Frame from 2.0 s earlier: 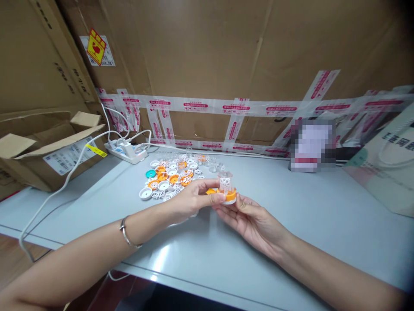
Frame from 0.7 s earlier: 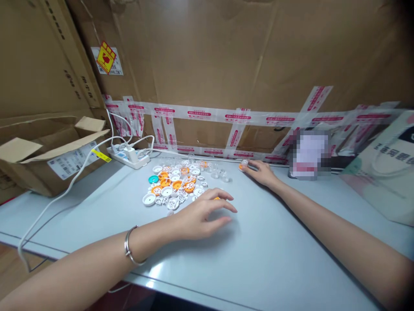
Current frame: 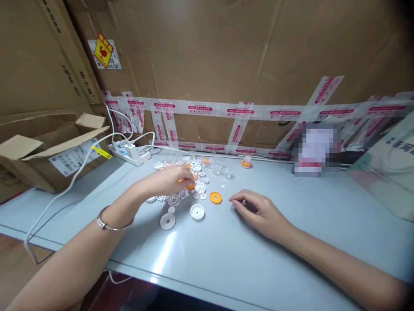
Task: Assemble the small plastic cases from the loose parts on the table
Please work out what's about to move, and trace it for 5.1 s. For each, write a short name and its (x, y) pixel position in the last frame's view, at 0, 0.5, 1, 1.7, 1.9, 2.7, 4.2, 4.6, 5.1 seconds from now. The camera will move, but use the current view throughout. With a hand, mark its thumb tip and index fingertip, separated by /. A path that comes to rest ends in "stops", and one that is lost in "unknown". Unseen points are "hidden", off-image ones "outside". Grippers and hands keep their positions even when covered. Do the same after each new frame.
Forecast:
orange round base: (216, 198) (215, 196) (227, 211) (232, 199) (236, 199) (232, 216) (244, 209) (240, 206) (235, 215)
white round base: (197, 212) (197, 211) (198, 208) (228, 222) (223, 213) (217, 203) (214, 193) (212, 190) (212, 190)
left hand: (192, 183)/(195, 188) (189, 215)/(194, 205) (198, 212)/(201, 208) (230, 231)/(238, 224) (223, 219)/(230, 212) (196, 194)/(198, 194) (218, 198)/(220, 196) (238, 221)/(241, 205) (235, 226)/(235, 216)
right hand: (236, 201)/(232, 205) (215, 202)/(214, 192) (230, 218)/(224, 209) (233, 203)/(230, 197) (235, 206)/(235, 199) (235, 224)/(228, 215) (243, 218)/(236, 208) (241, 219)/(233, 204) (237, 225)/(233, 216)

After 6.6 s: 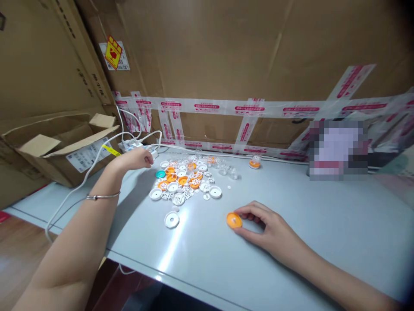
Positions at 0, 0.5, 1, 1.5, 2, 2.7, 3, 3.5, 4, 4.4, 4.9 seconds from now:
left hand: (147, 164)/(151, 165) (148, 174)/(148, 172) (152, 170)/(152, 172) (231, 214)/(231, 218) (230, 212)/(231, 216) (233, 216)/(232, 212) (228, 216)/(232, 211) (223, 220)/(232, 218) stops
right hand: (236, 224)/(234, 219) (236, 225)/(234, 219) (238, 226)/(234, 218) (235, 226)/(232, 218) (233, 220)/(230, 213) (233, 220)/(231, 212) (233, 221)/(229, 211) (237, 220)/(232, 212) (239, 219)/(229, 215) stops

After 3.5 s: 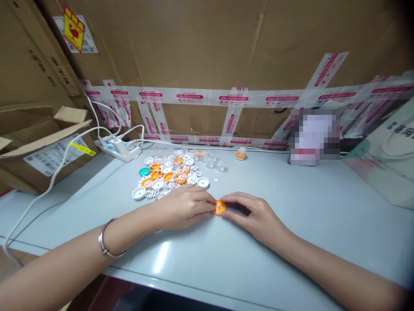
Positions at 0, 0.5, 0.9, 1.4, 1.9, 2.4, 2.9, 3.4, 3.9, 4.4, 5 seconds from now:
left hand: (210, 214)/(219, 211) (208, 211)/(221, 212) (208, 210)/(220, 211) (209, 212)/(219, 212) (209, 211)/(220, 210) (185, 185)/(190, 187) (183, 185)/(184, 188) (183, 185)/(184, 189) (186, 183)/(185, 185) (212, 206)/(212, 205) (212, 210)/(213, 209)

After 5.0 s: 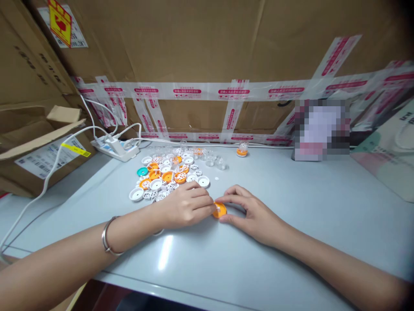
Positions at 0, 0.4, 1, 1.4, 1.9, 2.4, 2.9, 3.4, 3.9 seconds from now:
tiny white gear: (217, 178) (217, 178) (217, 178) (217, 178) (217, 178) (217, 178) (217, 178) (218, 192) (220, 211)
left hand: (213, 211)/(213, 210) (208, 214)/(215, 210) (205, 220)/(217, 215) (205, 220)/(218, 214) (216, 220)/(213, 203) stops
right hand: (220, 218)/(214, 204) (221, 217)/(214, 204) (220, 217)/(213, 205) (220, 217)/(211, 204) (220, 217)/(210, 198) (221, 209)/(217, 194) (217, 177)/(219, 174) (220, 181)/(220, 186) (227, 218)/(219, 215)

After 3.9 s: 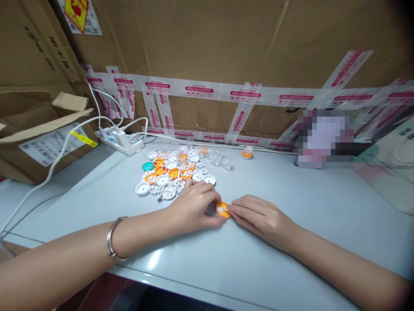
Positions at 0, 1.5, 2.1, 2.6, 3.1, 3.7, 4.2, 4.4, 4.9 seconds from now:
small white perforated frame: hidden hidden hidden hidden hidden hidden (182, 187) (193, 177) (232, 209)
left hand: (224, 218)/(219, 206) (226, 218)/(220, 206) (228, 221)/(222, 206) (219, 215)/(224, 212) (208, 190)/(213, 187) (181, 177)/(179, 179) (181, 189)/(180, 193) (193, 180)/(191, 184) (230, 222)/(229, 220)
right hand: (235, 217)/(227, 213) (236, 216)/(228, 214) (234, 218)/(227, 208) (235, 219)/(230, 213) (234, 219)/(229, 205) (235, 212)/(231, 198) (237, 207)/(233, 197) (242, 198)/(237, 195) (235, 211)/(228, 201)

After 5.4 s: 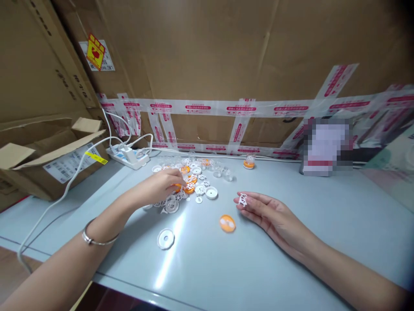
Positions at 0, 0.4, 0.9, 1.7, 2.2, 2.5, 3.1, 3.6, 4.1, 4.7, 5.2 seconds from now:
small white perforated frame: (243, 200) (243, 201) (243, 200) (235, 207) (237, 205) (239, 207) (242, 213) (239, 210) (240, 208) (238, 211) (238, 207)
small white stemmed piece: hidden hidden (220, 209) (230, 205) hidden hidden hidden hidden hidden hidden hidden
left hand: (176, 184)/(186, 187) (181, 185)/(183, 188) (218, 201)/(222, 203) (233, 201)/(232, 201) (234, 204)/(233, 204) (235, 206)/(233, 208) (243, 217)/(243, 207) (245, 221)/(246, 207) (244, 221)/(248, 200) (244, 221)/(248, 205) (239, 210)/(241, 204)
right hand: (246, 197)/(240, 195) (246, 198)/(239, 196) (245, 197)/(241, 196) (241, 206)/(230, 201) (237, 211)/(231, 201) (238, 212)/(242, 209) (243, 203)/(243, 207) (244, 208)/(243, 202) (246, 203)/(243, 198) (244, 206)/(245, 206) (242, 207)/(241, 205)

